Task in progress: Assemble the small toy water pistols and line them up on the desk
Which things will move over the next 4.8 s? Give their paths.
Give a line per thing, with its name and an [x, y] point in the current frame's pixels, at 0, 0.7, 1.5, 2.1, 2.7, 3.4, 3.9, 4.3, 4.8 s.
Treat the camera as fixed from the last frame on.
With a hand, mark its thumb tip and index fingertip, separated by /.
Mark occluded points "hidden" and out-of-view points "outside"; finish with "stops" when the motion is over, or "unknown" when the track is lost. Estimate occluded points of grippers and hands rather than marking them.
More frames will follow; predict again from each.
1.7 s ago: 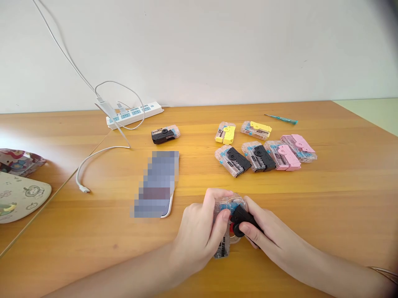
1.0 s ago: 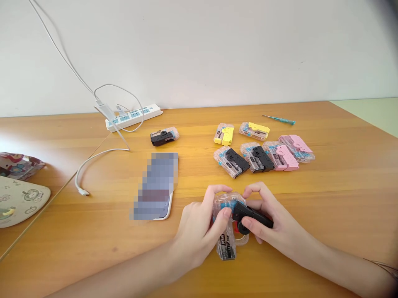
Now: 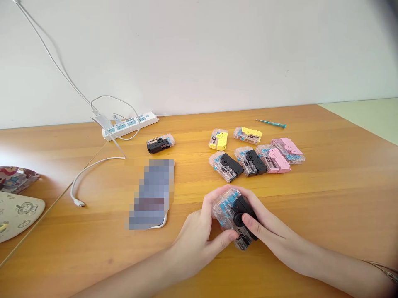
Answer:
clear water pistol with black grip: [236, 216] [223, 210] [227, 210] [227, 207] [226, 215] [201, 178] [202, 167] stops
clear water pistol body with yellow tip: [246, 136] [246, 136] [246, 136] [246, 136] [246, 136] [246, 136] [243, 134] [241, 134] [230, 199]
yellow pistol grip: [251, 132] [251, 132] [251, 132] [251, 132] [251, 132] [251, 132] [249, 131] [248, 130] [240, 187]
left hand: [233, 230]/[226, 190] [221, 208]/[211, 183] [223, 214]/[213, 185] [224, 212]/[209, 181] [211, 206]/[218, 191] [208, 221]/[235, 208] [212, 221]/[234, 212] [216, 224]/[235, 218] [217, 206]/[218, 187]
right hand: [241, 211]/[228, 190] [241, 221]/[227, 191] [238, 224]/[227, 187] [240, 223]/[228, 195] [231, 242]/[224, 205] [211, 189]/[200, 175] [225, 146]/[223, 131] [243, 133]/[245, 127] [234, 203]/[230, 179]

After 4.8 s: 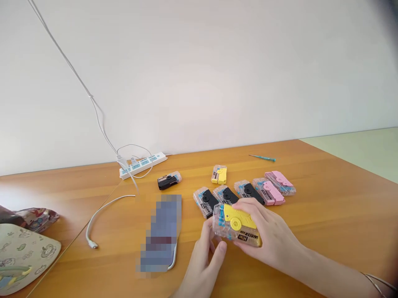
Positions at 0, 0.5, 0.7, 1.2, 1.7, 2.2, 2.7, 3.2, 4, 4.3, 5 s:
clear water pistol body with yellow tip: [234, 232] [233, 257] [232, 255] [236, 269] [237, 274] [242, 285] [241, 266] [243, 265] [245, 271] [243, 269] [242, 277]
yellow pistol grip: [240, 219] [241, 242] [240, 239] [241, 236] [238, 236] [239, 242] [237, 229] [238, 226] [241, 231] stops
small yellow round cap: [236, 223] [232, 249] [232, 246] [243, 248] [242, 245] [245, 251] [242, 234] [244, 231] [243, 235] [240, 233] [239, 241]
left hand: [223, 238]/[223, 220] [222, 232]/[221, 219] [223, 231]/[222, 216] [228, 240]/[231, 223] [229, 241]/[234, 227] [232, 247]/[236, 237] [231, 239]/[227, 231] [227, 239]/[227, 226] [234, 244]/[226, 239] [235, 244]/[225, 242] [235, 244]/[223, 246]
right hand: [238, 236]/[231, 212] [242, 255]/[228, 237] [241, 248]/[227, 237] [245, 230]/[231, 224] [247, 239]/[232, 224] [245, 238]/[236, 227] [242, 228]/[237, 222] [245, 227]/[237, 220] [244, 233]/[241, 226] [241, 234]/[244, 229] [240, 241]/[238, 230]

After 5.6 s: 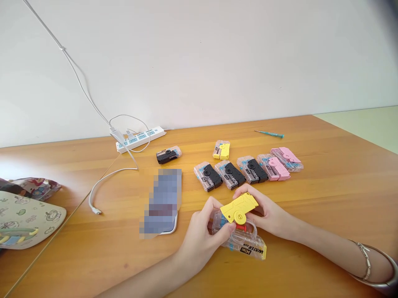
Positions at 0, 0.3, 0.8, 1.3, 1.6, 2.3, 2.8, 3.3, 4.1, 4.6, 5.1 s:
clear water pistol body with yellow tip: [240, 241] [241, 240] [241, 247] [247, 253] [247, 255] stops
yellow pistol grip: [239, 207] [240, 207] [242, 211] [244, 214] [251, 198] [241, 208] [229, 201] [227, 201] [222, 201] [227, 201] [234, 209]
small yellow round cap: [240, 218] [241, 218] [243, 223] [244, 227] [248, 211] [240, 222] [235, 210] [234, 208] [242, 203] [246, 200] [246, 200]
left hand: [235, 222]/[224, 222] [235, 223]/[226, 223] [238, 229]/[228, 219] [239, 233]/[233, 228] [242, 240]/[240, 221] [229, 221]/[227, 223] [230, 216]/[227, 225] [229, 210]/[222, 227] [226, 211]/[218, 228] [225, 211]/[229, 223] [227, 216]/[237, 220]
right hand: [237, 212]/[237, 203] [239, 213]/[238, 202] [239, 224]/[232, 209] [240, 225]/[236, 211] [244, 207]/[240, 196] [236, 218]/[239, 206] [242, 213]/[237, 208] [237, 207]/[236, 207] [235, 205]/[237, 211] [249, 199]/[249, 206] [246, 205]/[233, 206]

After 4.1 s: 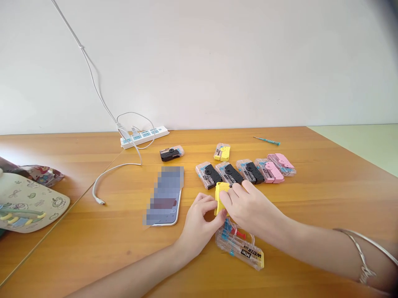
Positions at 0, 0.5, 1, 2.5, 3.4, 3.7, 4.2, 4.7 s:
yellow pistol grip: [221, 197] [226, 197] [232, 205] [219, 216] [220, 212] [221, 214] [223, 216] [224, 215]
small yellow round cap: hidden hidden hidden hidden [237, 202] [238, 199] [230, 207] [230, 207]
left hand: [225, 206]/[218, 221] [224, 206]/[227, 217] [226, 211]/[235, 215] [219, 202]/[214, 221] [221, 200]/[230, 218] [223, 201]/[230, 220] [225, 203]/[233, 223] [227, 207]/[231, 218]
right hand: [234, 201]/[235, 207] [246, 196]/[246, 203] [244, 201]/[232, 202] [229, 206]/[234, 213] [249, 200]/[243, 197] [238, 198]/[237, 202] [236, 204]/[227, 207] [236, 208]/[228, 209]

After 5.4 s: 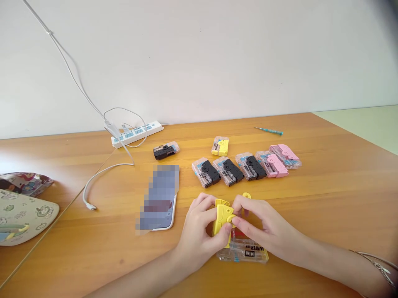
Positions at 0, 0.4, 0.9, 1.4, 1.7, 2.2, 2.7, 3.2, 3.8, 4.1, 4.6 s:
yellow pistol grip: [223, 220] [225, 198] [226, 198] [225, 198] [224, 198] [228, 199] [230, 199] [231, 202] [246, 189] [239, 189] [239, 186]
small yellow round cap: [247, 196] [247, 196] [247, 195] [247, 194] [245, 199] [235, 216] [234, 212] [234, 214] [250, 201] [240, 199] [237, 193]
small yellow round cap: [231, 219] [235, 208] hidden hidden hidden hidden hidden hidden hidden hidden hidden
left hand: [228, 220]/[231, 232] [227, 215]/[235, 199] [225, 206]/[231, 214] [223, 206]/[230, 217] [223, 206]/[229, 215] [226, 209]/[227, 220] [227, 212]/[228, 226] [227, 213]/[228, 227] [241, 241]/[241, 224] [239, 255]/[245, 248] [248, 269]/[241, 216]
right hand: [233, 217]/[241, 227] [239, 206]/[236, 208] [243, 201]/[239, 207] [248, 194]/[247, 196] [243, 198]/[247, 201] [229, 217]/[239, 219] [228, 209]/[239, 209] [229, 213]/[240, 220] [244, 187]/[245, 186] [240, 188]/[239, 187] [241, 185]/[244, 185]

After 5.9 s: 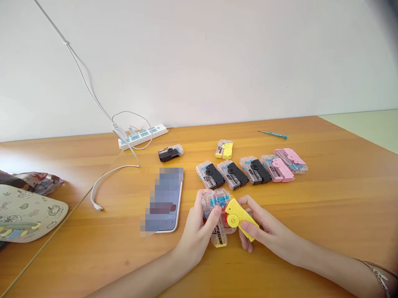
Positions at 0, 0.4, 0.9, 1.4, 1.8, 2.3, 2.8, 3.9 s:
clear water pistol body with yellow tip: [218, 215] [221, 221] [224, 223] [229, 222] [230, 219] [226, 213] [236, 227] hidden
yellow pistol grip: [242, 219] [243, 224] [245, 226] [250, 218] [246, 220] [242, 216] [253, 233] hidden
small yellow round cap: [233, 220] [233, 227] [236, 227] [242, 220] [240, 220] [233, 216] [243, 224] hidden
left hand: [221, 202]/[219, 201] [222, 209]/[222, 207] [224, 211]/[223, 207] [228, 214]/[233, 199] [236, 227]/[239, 225] [232, 220]/[236, 217] [237, 229]/[240, 217] [231, 240]/[244, 254]
right hand: [239, 220]/[234, 217] [236, 223]/[235, 223] [239, 222]/[235, 221] [246, 208]/[241, 213] [247, 215]/[231, 212] [236, 230]/[233, 190] [247, 245]/[227, 206] [227, 158]/[223, 138]

